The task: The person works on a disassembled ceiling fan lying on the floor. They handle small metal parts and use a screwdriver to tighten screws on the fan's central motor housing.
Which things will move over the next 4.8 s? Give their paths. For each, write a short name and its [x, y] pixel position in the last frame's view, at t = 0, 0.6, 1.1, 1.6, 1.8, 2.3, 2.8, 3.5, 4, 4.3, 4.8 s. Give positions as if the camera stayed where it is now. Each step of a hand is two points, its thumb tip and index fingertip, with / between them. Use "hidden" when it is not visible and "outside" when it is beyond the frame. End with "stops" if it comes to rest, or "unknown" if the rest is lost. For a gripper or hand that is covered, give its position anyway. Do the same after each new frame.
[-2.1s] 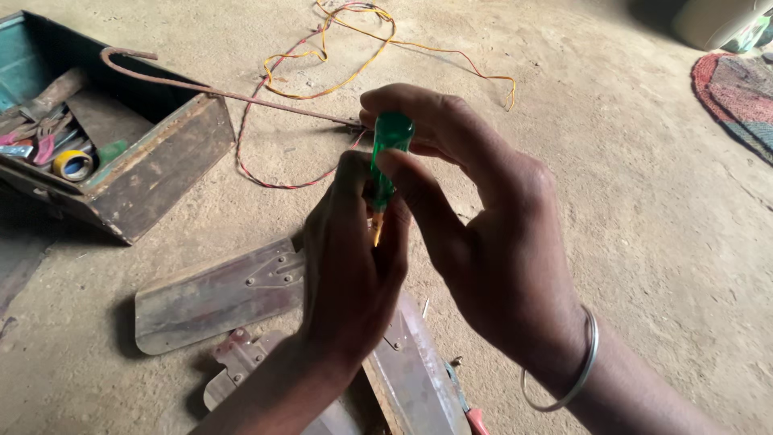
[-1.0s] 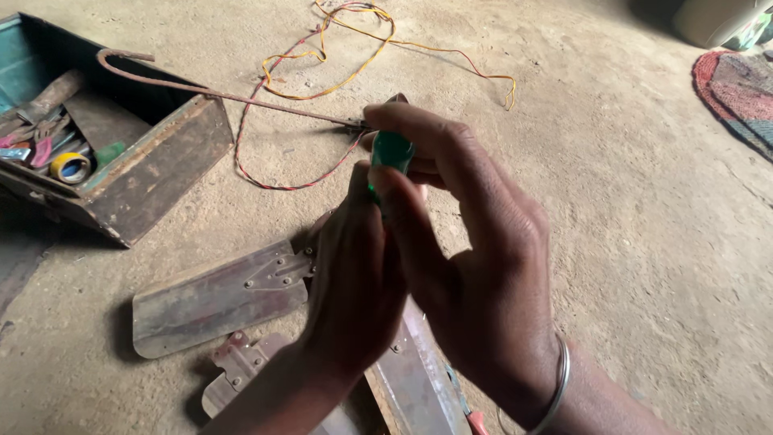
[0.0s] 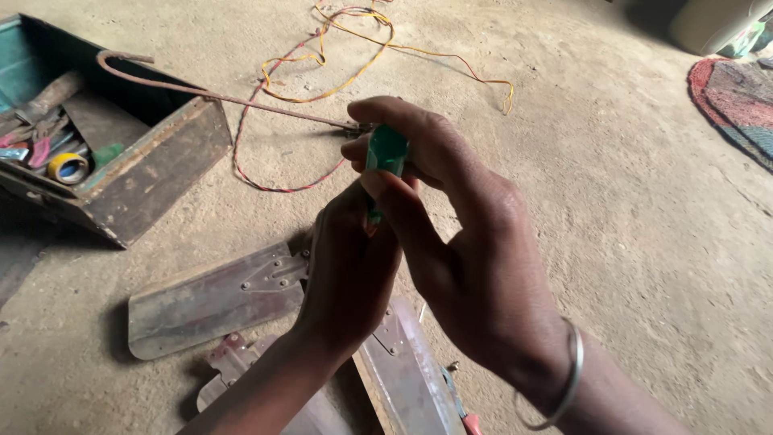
green-handled screwdriver: [384, 163] [385, 158] [380, 159] [367, 160] [382, 156] [384, 148] [364, 167] [388, 162] [382, 177] [374, 174] [383, 168]
left hand: [407, 192]/[405, 182] [412, 194]/[403, 203] [416, 191]/[405, 195] [412, 193]/[399, 197] [415, 185]/[408, 205] [423, 182]/[411, 200] [414, 196]/[399, 222] [431, 197]/[407, 214] [425, 203]/[401, 210] [416, 207]/[402, 213] [419, 209]/[401, 229]
right hand: [371, 182]/[361, 99] [370, 180]/[372, 96] [360, 176]/[360, 97] [358, 194]/[350, 113] [366, 188]/[367, 117] [370, 178]/[374, 109] [350, 192]/[358, 121] [385, 189]/[390, 122] [367, 207]/[366, 144] [363, 205]/[361, 154] [369, 198]/[384, 137]

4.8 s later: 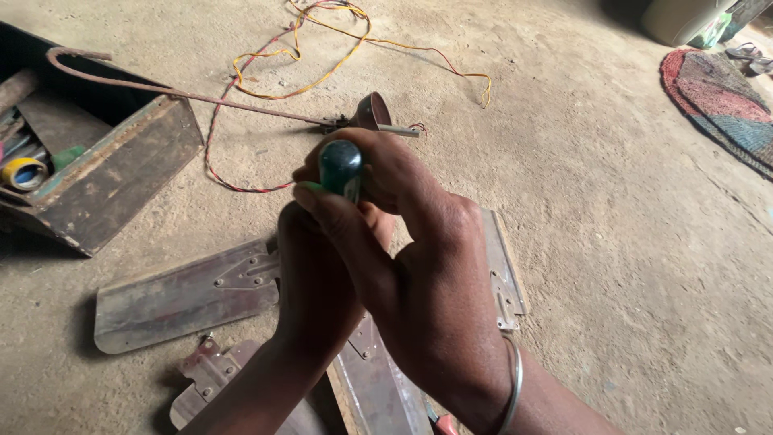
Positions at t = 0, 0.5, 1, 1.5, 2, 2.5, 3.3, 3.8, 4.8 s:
green-handled screwdriver: [341, 173] hidden hidden hidden hidden hidden hidden hidden [353, 139]
left hand: [384, 213]/[367, 233] [402, 234]/[379, 236] [396, 236]/[373, 246] [399, 233]/[383, 243] [394, 227]/[382, 241] [397, 222]/[380, 241] [397, 225]/[379, 235] [399, 229]/[384, 231] [392, 214]/[372, 212]
right hand: [318, 205]/[332, 142] [329, 111]/[373, 226] [321, 76]/[340, 202] [326, 61]/[349, 209] [367, 79]/[378, 205] [320, 89]/[366, 206] [315, 68]/[337, 193] [324, 98]/[352, 207] [259, 111]/[326, 207]

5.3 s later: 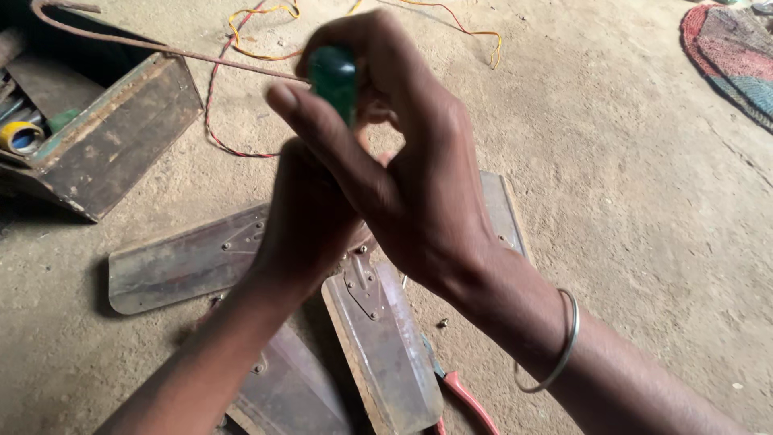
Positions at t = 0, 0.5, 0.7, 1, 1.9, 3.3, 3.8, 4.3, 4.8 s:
green-handled screwdriver: [336, 89] [351, 129] [354, 131] [351, 129] [361, 129] [362, 137] [353, 140] stops
left hand: [389, 156]/[384, 118] [355, 179]/[329, 143] [323, 168]/[315, 143] [361, 165]/[353, 140] [370, 184]/[369, 176] [342, 257]/[347, 249] [346, 259]/[345, 249] stops
right hand: [296, 112]/[317, 77] [341, 94]/[339, 15] [348, 90]/[342, 8] [347, 99]/[346, 9] [354, 92]/[375, 6] [356, 98]/[373, 1] [346, 95]/[347, 12] [350, 86]/[356, 8] [354, 91]/[356, 10]

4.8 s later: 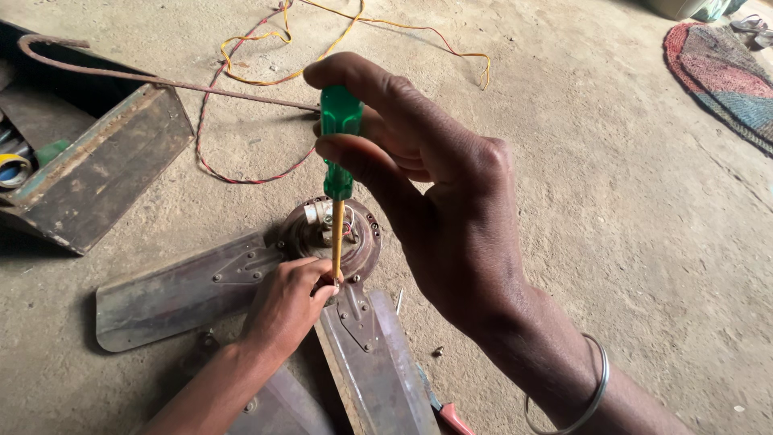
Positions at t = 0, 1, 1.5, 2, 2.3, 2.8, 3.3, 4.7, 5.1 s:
green-handled screwdriver: [338, 179] [345, 176] [360, 179] [384, 174] [391, 168] [396, 166] [393, 173] stops
left hand: [338, 290]/[333, 278] [337, 292]/[333, 277] [341, 281]/[343, 272] [352, 282]/[351, 266] [352, 281]/[351, 264] [354, 280]/[353, 263] [358, 280]/[352, 269] stops
right hand: [331, 150]/[330, 75] [331, 146]/[332, 40] [349, 159]/[347, 68] [385, 142]/[394, 51] [392, 132]/[407, 44] [404, 130]/[412, 41] [393, 135]/[408, 56] [407, 122]/[401, 51] [415, 120]/[411, 47]

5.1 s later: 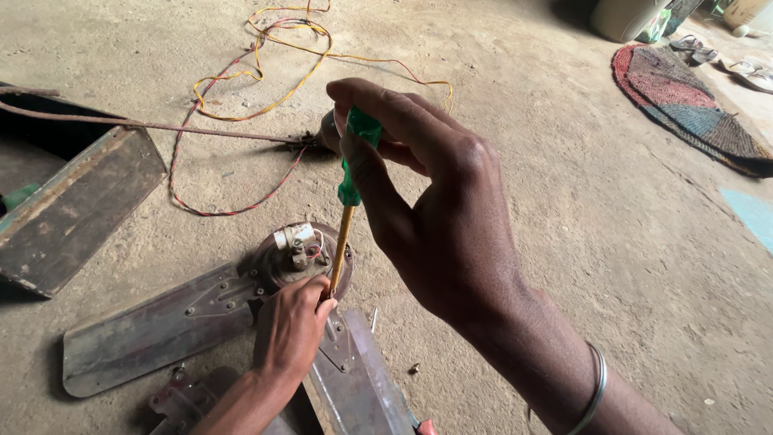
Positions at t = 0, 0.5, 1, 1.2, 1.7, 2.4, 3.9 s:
right hand: [347, 147]/[337, 86] [337, 143]/[339, 93] [361, 147]/[340, 80] [338, 148]/[353, 103] [320, 154]/[378, 130] [314, 152]/[357, 136] [326, 150]/[346, 134]

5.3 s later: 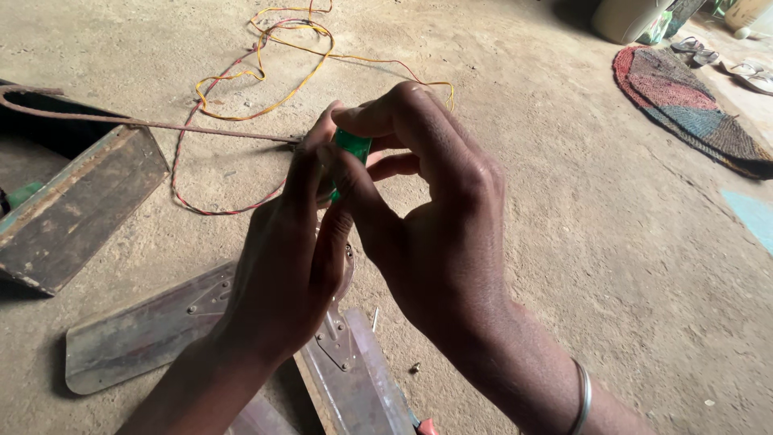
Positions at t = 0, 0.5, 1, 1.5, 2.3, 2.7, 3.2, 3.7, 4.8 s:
green-handled screwdriver: [342, 172] [351, 165] [348, 169] [336, 196] [349, 188] [353, 166] [347, 181] [352, 187] [354, 196]
left hand: [346, 202]/[327, 131] [367, 195]/[350, 161] [355, 207]/[355, 168] [383, 197]/[330, 194] [373, 195]/[350, 194] [368, 196]/[353, 170] [361, 193]/[352, 181] [367, 199]/[357, 183] [375, 204]/[362, 203]
right hand: [330, 155]/[347, 128] [341, 154]/[350, 137] [328, 157]/[337, 128] [314, 172]/[347, 118] [340, 155]/[334, 100] [322, 169]/[331, 117] [350, 155]/[336, 95] [348, 147]/[347, 92] [334, 150]/[354, 119]

